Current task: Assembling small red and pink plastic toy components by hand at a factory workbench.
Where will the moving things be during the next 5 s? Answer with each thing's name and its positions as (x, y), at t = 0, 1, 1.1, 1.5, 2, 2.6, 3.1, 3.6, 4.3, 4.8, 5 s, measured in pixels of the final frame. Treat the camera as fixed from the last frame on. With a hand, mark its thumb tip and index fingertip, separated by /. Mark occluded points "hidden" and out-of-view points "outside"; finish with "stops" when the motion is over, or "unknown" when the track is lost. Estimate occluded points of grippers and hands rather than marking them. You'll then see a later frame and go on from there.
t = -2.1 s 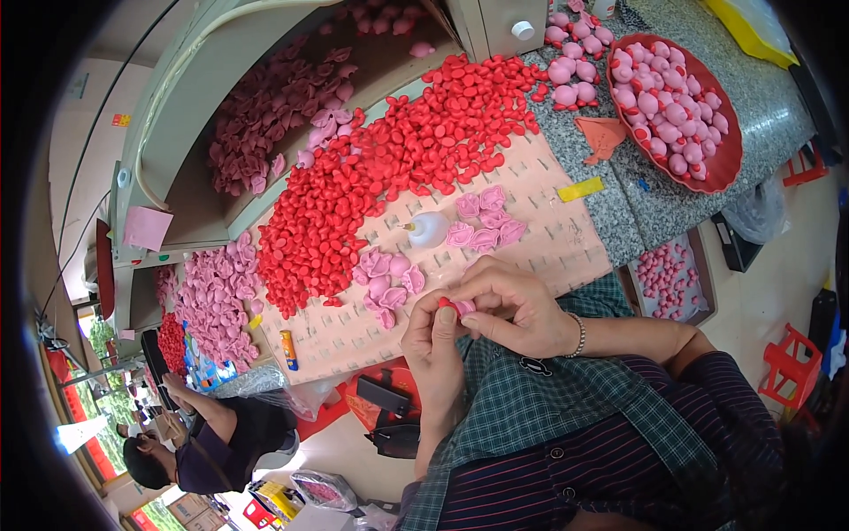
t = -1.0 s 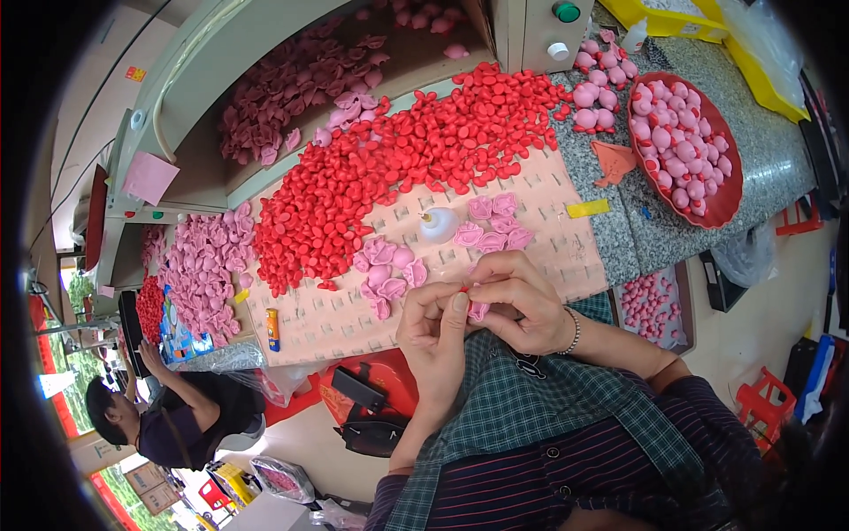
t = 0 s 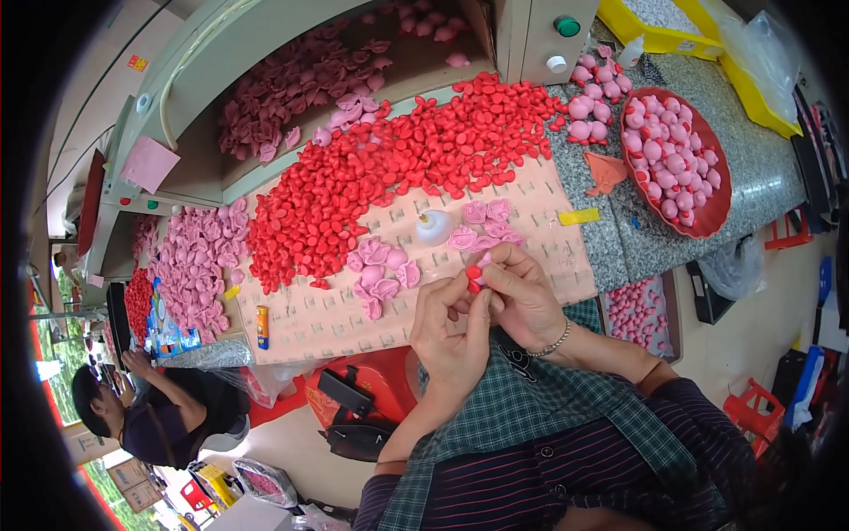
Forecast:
pink and red plastic toy piece: (478, 273) (464, 276) (466, 286) (462, 310) (468, 296) (465, 305) (473, 308) (474, 307) (477, 313) (494, 281) (507, 264)
left hand: (484, 294)/(467, 275) (457, 301)/(448, 284) (455, 307)/(444, 286) (444, 321)/(443, 298) (469, 313)/(441, 283) (462, 311)/(430, 274) (464, 309)/(438, 277) (464, 308)/(438, 281) (465, 309)/(451, 273) (467, 303)/(455, 273) (439, 290)/(400, 265)
right hand: (489, 270)/(489, 261) (475, 283)/(465, 280) (472, 293)/(462, 282) (471, 318)/(466, 302) (483, 316)/(472, 275) (479, 324)/(468, 300) (485, 333)/(473, 295) (482, 333)/(470, 296) (485, 342)/(474, 304) (509, 291)/(483, 262) (533, 251)/(487, 242)

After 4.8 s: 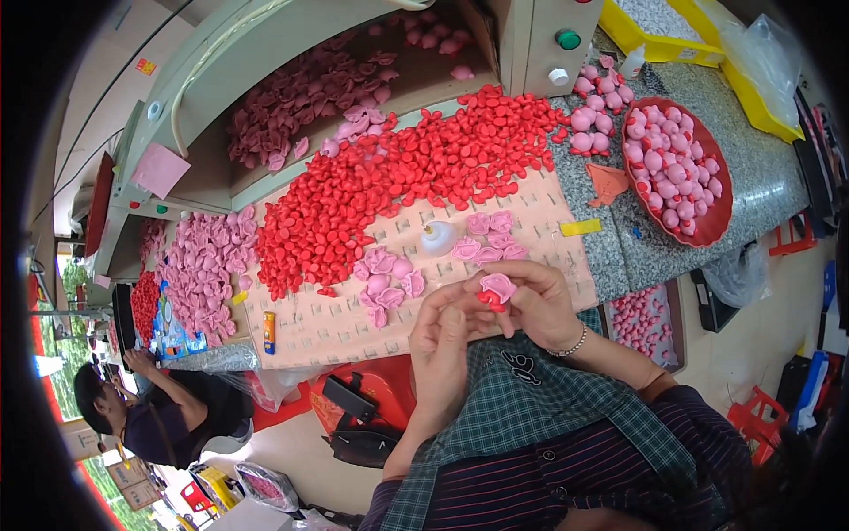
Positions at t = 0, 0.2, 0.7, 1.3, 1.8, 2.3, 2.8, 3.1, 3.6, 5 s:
pink and red plastic toy piece: (495, 291) (507, 275) (506, 269) (475, 260) (490, 262) (488, 267) (485, 270) (480, 272) stops
white glue bottle with yellow tip: (438, 238) (438, 238) (431, 237) (393, 249) (415, 298) (419, 310) stops
left hand: (468, 312)/(457, 283) (442, 299)/(404, 276) (447, 250)/(412, 231) (408, 255)/(377, 237) (407, 305)/(414, 271) (409, 319)/(406, 289) (413, 312)/(403, 297) (414, 308)/(405, 296) (415, 304)/(404, 295) (420, 297)/(408, 293)
right hand: (509, 301)/(484, 273) (533, 261)/(488, 253) (532, 262)/(495, 242) (491, 259)/(466, 245) (512, 260)/(478, 238) (510, 263)/(477, 243) (505, 267)/(471, 251) (502, 269)/(468, 253) stops

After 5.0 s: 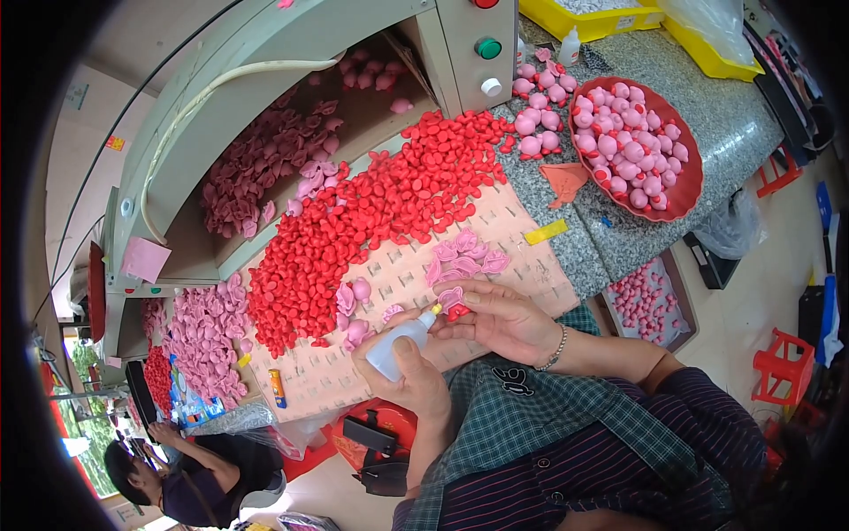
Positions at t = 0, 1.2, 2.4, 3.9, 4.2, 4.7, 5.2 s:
pink and red plastic toy piece: (452, 301) (458, 302) (583, 215) (574, 210) stops
white glue bottle with yellow tip: (398, 346) (398, 349) (477, 181) (493, 159) (505, 175) (494, 164) (494, 158)
left hand: (397, 336)/(388, 333) (393, 339)/(384, 332) (495, 161)/(479, 170) (516, 145)/(498, 150) (531, 170)/(514, 160) (516, 150)/(488, 146) (513, 146)/(482, 141)
right hand: (470, 294)/(439, 285) (476, 299)/(444, 289) (591, 226)/(580, 200) (580, 220)/(569, 199) stops

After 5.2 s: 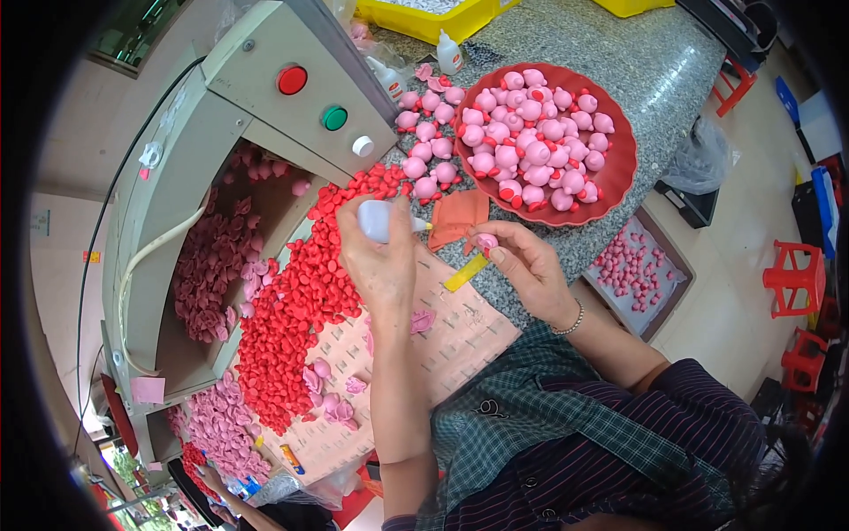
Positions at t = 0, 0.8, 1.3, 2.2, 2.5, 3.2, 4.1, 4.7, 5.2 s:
pink and red plastic toy piece: (486, 243) (494, 240) (405, 346) (442, 340) (442, 340) (442, 340) (442, 340) (442, 340) hidden
white glue bottle with yellow tip: (386, 220) (342, 294) (345, 375) (370, 383) (374, 374) (383, 379) (394, 401) (386, 399) (396, 399)
small orange cloth: (459, 214) (459, 214) (459, 214) (459, 214) (455, 211) (394, 358) (390, 398) (378, 390) (390, 402)
left hand: (399, 203)/(372, 206) (331, 282)/(332, 269) (323, 375)/(335, 353) (332, 389)/(353, 367) (339, 378)/(364, 356) (368, 377)/(380, 367) (407, 388)/(400, 383) (402, 390)/(398, 381) (410, 394)/(407, 382)
right hand: (493, 252)/(478, 233) (507, 249)/(492, 223) (425, 338)/(392, 325) (451, 313)/(434, 298) (451, 240)/(441, 233) (411, 340)/(401, 332) (401, 386)/(398, 383) (401, 380)/(392, 373) (409, 390)/(397, 393)

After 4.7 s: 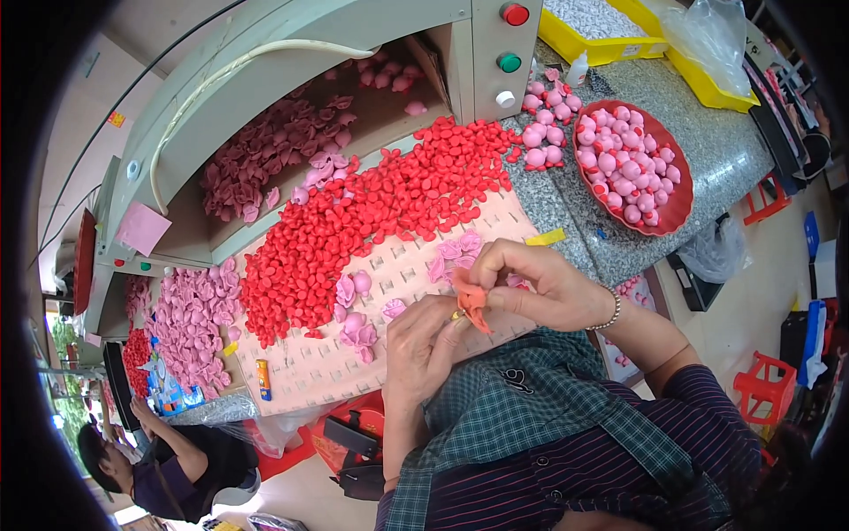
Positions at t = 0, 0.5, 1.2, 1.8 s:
white glue bottle with yellow tip: (443, 325) (452, 329) (481, 320) (464, 324)
small orange cloth: (470, 299) (477, 315) (500, 300) (570, 167)
left hand: (465, 319)/(463, 309) (470, 327)/(470, 315) (487, 326)/(487, 315) (470, 330)/(466, 325)
right hand: (492, 297)/(487, 287) (493, 311)/(484, 309) (504, 315)/(505, 303) (582, 196)/(577, 185)

